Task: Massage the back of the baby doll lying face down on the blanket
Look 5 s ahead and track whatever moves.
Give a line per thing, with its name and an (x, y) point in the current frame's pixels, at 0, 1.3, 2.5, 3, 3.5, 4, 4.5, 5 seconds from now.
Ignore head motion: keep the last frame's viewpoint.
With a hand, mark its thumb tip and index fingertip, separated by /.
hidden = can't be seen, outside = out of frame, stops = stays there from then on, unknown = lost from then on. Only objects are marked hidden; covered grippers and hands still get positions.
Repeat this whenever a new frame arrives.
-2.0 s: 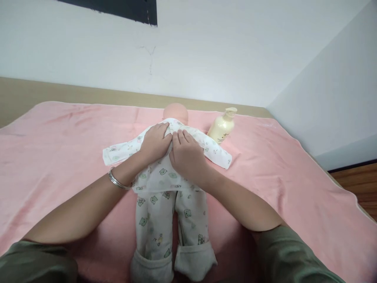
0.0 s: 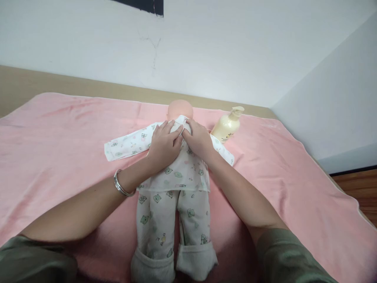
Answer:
left hand: (179, 136)/(183, 127) (171, 127)/(176, 123) (170, 125)/(176, 124) (173, 130)/(177, 126) (172, 128)/(175, 126) (171, 128)/(175, 125) (174, 135)/(175, 125) (173, 131)/(174, 136)
right hand: (184, 127)/(181, 124) (176, 139)/(178, 126) (173, 143)/(176, 127) (180, 135)/(184, 124) (181, 131)/(178, 120) (181, 132)/(179, 120) stops

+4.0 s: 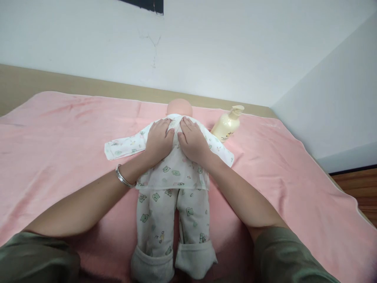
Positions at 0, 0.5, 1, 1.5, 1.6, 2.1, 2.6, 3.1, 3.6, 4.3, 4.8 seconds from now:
left hand: (171, 127)/(175, 124) (174, 134)/(175, 124) (173, 130)/(173, 135) (170, 127)/(171, 132) (170, 126)/(171, 131) (174, 132)/(175, 132) (176, 134)/(179, 130) (175, 133)/(177, 128) (171, 128)/(175, 128) (172, 130)/(176, 124) (172, 131)/(175, 122)
right hand: (181, 131)/(178, 119) (182, 131)/(183, 119) (181, 133)/(180, 129) (178, 136)/(180, 127) (178, 136)/(177, 130) (181, 133)/(182, 127) (181, 130)/(183, 123) (182, 132)/(181, 129) (175, 143)/(177, 127) (177, 138)/(179, 126) (188, 126)/(182, 117)

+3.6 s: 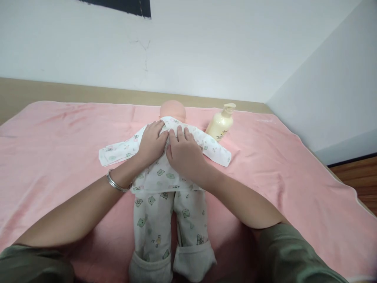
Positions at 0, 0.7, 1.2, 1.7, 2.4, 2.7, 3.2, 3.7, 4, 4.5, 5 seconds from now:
left hand: (165, 130)/(169, 130) (166, 132)/(170, 126) (166, 133)/(169, 124) (164, 133)/(170, 126) (164, 133)/(169, 125) (164, 134)/(169, 125) (167, 134)/(168, 123) (218, 110)/(221, 111) (206, 92)/(226, 99) (198, 102)/(211, 107) (185, 113)/(199, 119)
right hand: (169, 144)/(171, 128) (171, 140)/(172, 128) (181, 127)/(175, 119) (173, 134)/(169, 119) (172, 135)/(165, 124) (172, 134)/(166, 123) (179, 153)/(172, 140) (238, 95)/(231, 75) (217, 96)/(219, 81) (215, 97)/(210, 111) (216, 100)/(214, 108)

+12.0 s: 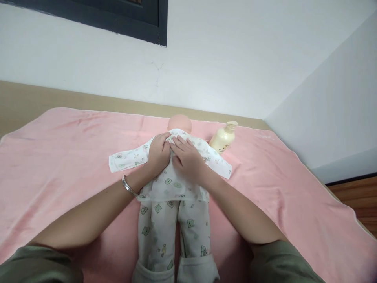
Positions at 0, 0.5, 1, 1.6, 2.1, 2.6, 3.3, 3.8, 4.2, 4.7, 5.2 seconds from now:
left hand: (168, 141)/(173, 135) (169, 142)/(172, 135) (170, 145)/(173, 135) (174, 147)/(174, 135) (176, 150)/(177, 136) (176, 150)/(174, 136) (172, 141)/(175, 140) (176, 149)/(176, 138) (169, 139)/(171, 136) (174, 146)/(176, 138) (173, 143)/(174, 135)
right hand: (174, 154)/(169, 142) (175, 158)/(174, 143) (180, 145)/(185, 132) (184, 141)/(188, 133) (185, 140)/(190, 134) (185, 142)/(186, 134) (176, 148)/(182, 135) (183, 141)/(187, 135) (175, 152)/(173, 140) (181, 146)/(184, 135) (180, 145)/(182, 132)

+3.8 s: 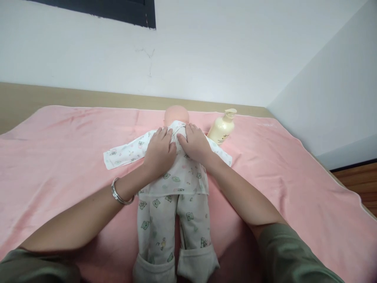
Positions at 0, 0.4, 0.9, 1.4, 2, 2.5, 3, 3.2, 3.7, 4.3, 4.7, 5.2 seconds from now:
left hand: (172, 141)/(172, 130) (165, 132)/(167, 129) (170, 139)/(172, 131) (169, 136)/(170, 127) (167, 136)/(170, 129) (166, 137)/(168, 130) (167, 138)/(168, 130) (166, 138)/(169, 131) (169, 140)/(169, 130) (184, 146)/(185, 147) (206, 103)/(216, 107) (203, 104)/(219, 107)
right hand: (179, 133)/(184, 127) (171, 145)/(169, 132) (177, 139)/(181, 127) (177, 137)/(178, 124) (178, 137)/(178, 126) (180, 135)/(175, 122) (178, 138)/(175, 120) (175, 140)/(171, 128) (174, 138)/(172, 126) (196, 160)/(188, 163) (230, 98)/(227, 82) (213, 107)/(208, 111)

